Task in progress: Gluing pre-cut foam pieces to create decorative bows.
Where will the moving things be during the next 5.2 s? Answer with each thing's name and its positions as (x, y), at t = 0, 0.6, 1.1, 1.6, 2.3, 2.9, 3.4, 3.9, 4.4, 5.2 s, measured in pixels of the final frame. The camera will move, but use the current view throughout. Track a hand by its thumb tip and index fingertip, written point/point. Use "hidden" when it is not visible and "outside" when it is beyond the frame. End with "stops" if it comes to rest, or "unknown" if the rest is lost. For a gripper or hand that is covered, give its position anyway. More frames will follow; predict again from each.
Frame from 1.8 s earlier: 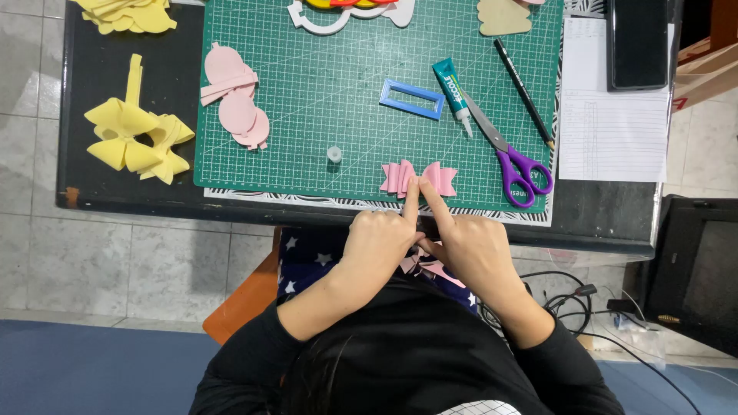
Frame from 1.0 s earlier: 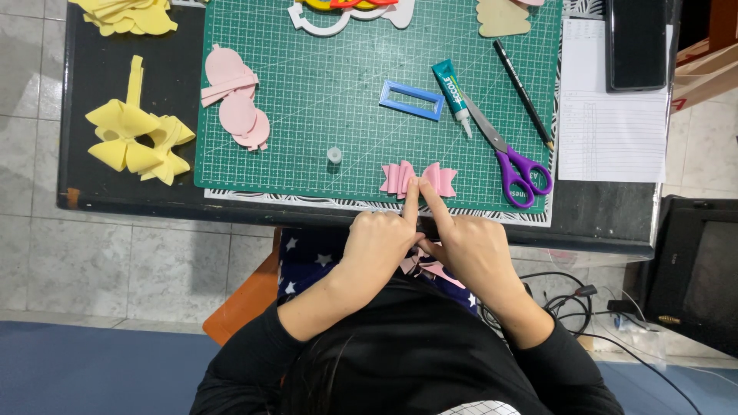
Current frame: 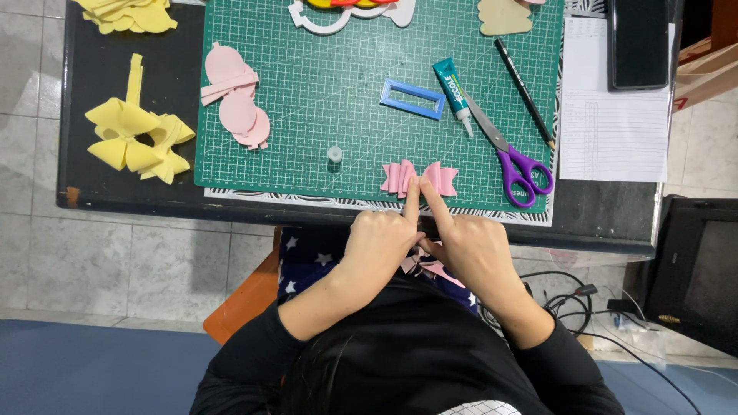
right hand: (423, 235)/(425, 181) (421, 234)/(422, 181) (422, 236)/(423, 182) (422, 235)/(424, 183) (423, 237)/(423, 181) (422, 237)/(424, 181) (425, 239)/(424, 181) (424, 238)/(425, 181) (424, 238)/(424, 181) (438, 208)/(453, 149)

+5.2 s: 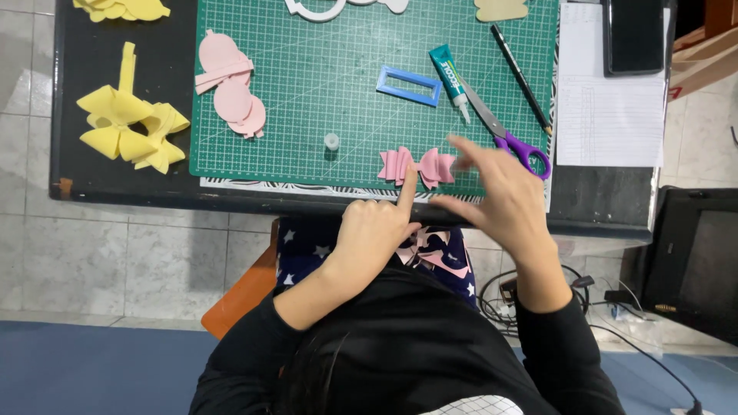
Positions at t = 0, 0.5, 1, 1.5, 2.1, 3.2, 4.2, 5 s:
pink layered foam bow: (416, 167) (415, 169) (493, 105) (588, 6) (572, 15) stops
teal glue tube: (450, 81) (450, 81) (450, 81) (450, 81) (440, 80) (410, 40) (430, 52) (430, 52)
small translucent glue cap: (332, 142) (332, 142) (332, 142) (332, 142) (329, 146) (345, 58) stops
blue rectangular plastic cutter: (408, 85) (408, 85) (408, 85) (408, 85) (408, 85) (398, 60) stops
yellow four-loop foam bow: (115, 123) (115, 123) (115, 123) (115, 123) (115, 123) (115, 123) (100, 115) (176, 111)
yellow four-loop foam bow: (159, 137) (159, 137) (159, 137) (159, 137) (159, 137) (159, 137) (159, 139) (341, 104)
left hand: (412, 228)/(410, 167) (396, 228)/(397, 186) (372, 241)/(371, 228) (346, 228)/(344, 223) (337, 155)/(322, 140) (184, 135)/(61, 102) (136, 124)/(110, 115) (213, 148)/(176, 88)
right hand: (432, 196)/(447, 134) (435, 194)/(430, 136) (498, 133)/(522, 74) (557, 13)/outside (441, 100)/(455, 70) (389, 88)/(392, 67) (159, 136)/(156, 94) (344, 113)/(341, 60)

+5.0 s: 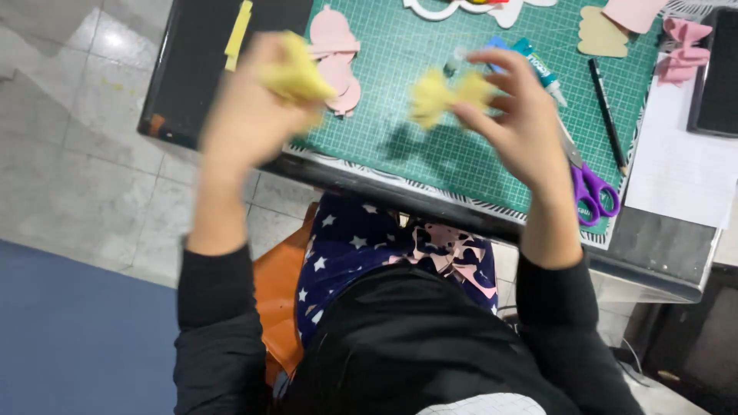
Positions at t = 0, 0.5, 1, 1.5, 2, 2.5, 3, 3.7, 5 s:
yellow four-loop foam bow: (294, 71) (448, 129) (404, 98) (406, 87) stops
yellow four-loop foam bow: (450, 99) (510, 127) (516, 125) (506, 125) stops
yellow two-loop foam bow: hidden hidden (441, 128) (441, 128) (441, 128) (441, 128) (441, 128) (444, 125) (449, 106)
flat yellow foam bow tail: (452, 97) (517, 123) (529, 117) (536, 121) (525, 123) (525, 123) (528, 125) (534, 134) (504, 165)
flat yellow foam bow tail: (452, 97) (514, 126) (527, 121) (533, 122) (525, 126) (525, 127) (527, 128) (532, 138) (515, 167)
yellow foam strips: (239, 35) (239, 35) (239, 35) (239, 35) (232, 29) (238, 29) (408, 28) stops
left hand: (314, 115)/(300, 49) (451, 155)/(458, 115) (427, 117)/(431, 80) (413, 99)/(384, 49) (225, 49)/(198, 41) (224, 42)/(214, 44) (387, 33)/(387, 22) (452, 161)/(454, 145) (476, 166)/(493, 160)
right hand: (453, 108)/(470, 57) (505, 145)/(532, 112) (530, 129)/(553, 109) (539, 133)/(563, 112) (527, 137)/(547, 126) (527, 138)/(545, 128) (525, 138)/(549, 128) (541, 145)/(564, 142) (529, 163)/(542, 163)

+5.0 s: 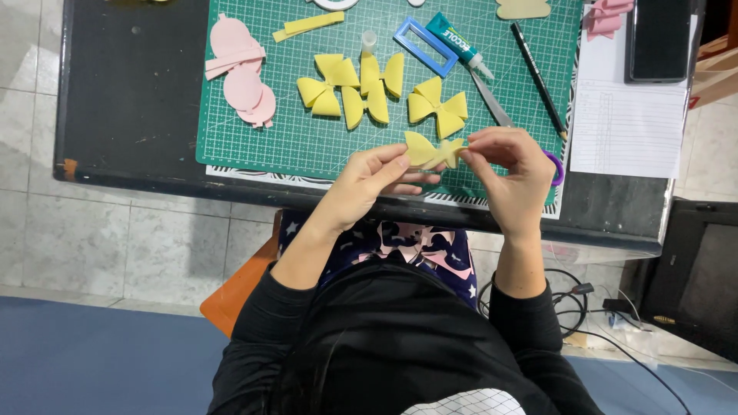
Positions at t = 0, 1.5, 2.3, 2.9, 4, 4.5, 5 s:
teal glue tube: (458, 44) (452, 34) (601, 99) (559, 162) (486, 166) (480, 169) (478, 169)
yellow four-loop foam bow: (437, 107) (437, 107) (437, 107) (447, 120) (440, 123) stops
flat yellow foam bow tail: (434, 153) (348, 148) stops
left hand: (407, 158)/(427, 149) (403, 201)/(417, 183) (431, 191)/(441, 155) (433, 117)/(433, 118) (422, 204)/(432, 170) stops
right hand: (462, 146)/(474, 144) (465, 43)/(471, 20) (618, 107)/(609, 77) (588, 160)/(584, 141) (529, 163)/(519, 161) (517, 169)/(510, 168) (509, 167)/(504, 168)

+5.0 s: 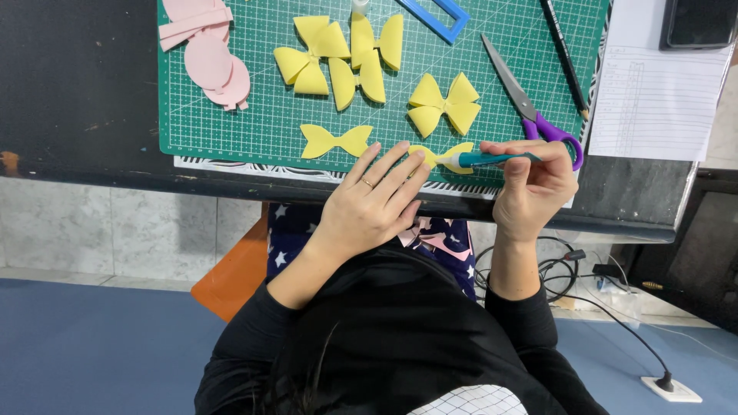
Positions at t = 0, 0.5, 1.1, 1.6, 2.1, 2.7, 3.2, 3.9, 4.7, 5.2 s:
teal glue tube: (484, 159) (486, 160) (490, 159) (482, 169) (532, 28) (514, 22) stops
yellow four-loop foam bow: (444, 105) (444, 105) (444, 105) (444, 105) (444, 105) (443, 110) (440, 140) stops
flat yellow foam bow tail: (439, 159) (439, 159) (439, 159) (439, 159) (439, 159) (437, 181) (450, 202) (448, 139) (437, 138) (437, 138)
left hand: (421, 199)/(431, 163) (421, 200)/(431, 164) (420, 199)/(430, 163) (421, 198)/(429, 163) (417, 195)/(422, 153) (413, 186)/(422, 170) (416, 191)/(421, 179) (431, 138)/(425, 144) (423, 133)/(404, 147) (428, 135)/(401, 147)
right hand: (519, 157)/(513, 155) (523, 158)/(515, 156) (531, 159)/(522, 157) (494, 170)/(501, 169) outside (460, 102)/(463, 76) (460, 142)/(462, 124) (466, 138)/(474, 122) (454, 140)/(461, 119) (451, 141)/(459, 121)

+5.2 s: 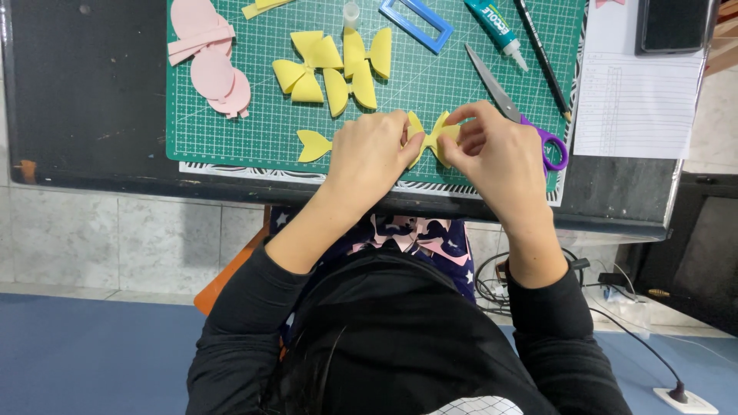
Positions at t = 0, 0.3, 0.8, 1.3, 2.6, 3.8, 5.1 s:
left hand: (422, 137)/(396, 149) (422, 135)/(396, 135) (423, 136)/(424, 141) (420, 179)/(428, 138) (407, 183)/(427, 140) stops
right hand: (443, 142)/(451, 123) (446, 130)/(446, 129) (453, 155)/(438, 147) (454, 167)/(437, 148) (463, 167)/(441, 141) (459, 169)/(439, 143) (458, 170)/(439, 144)

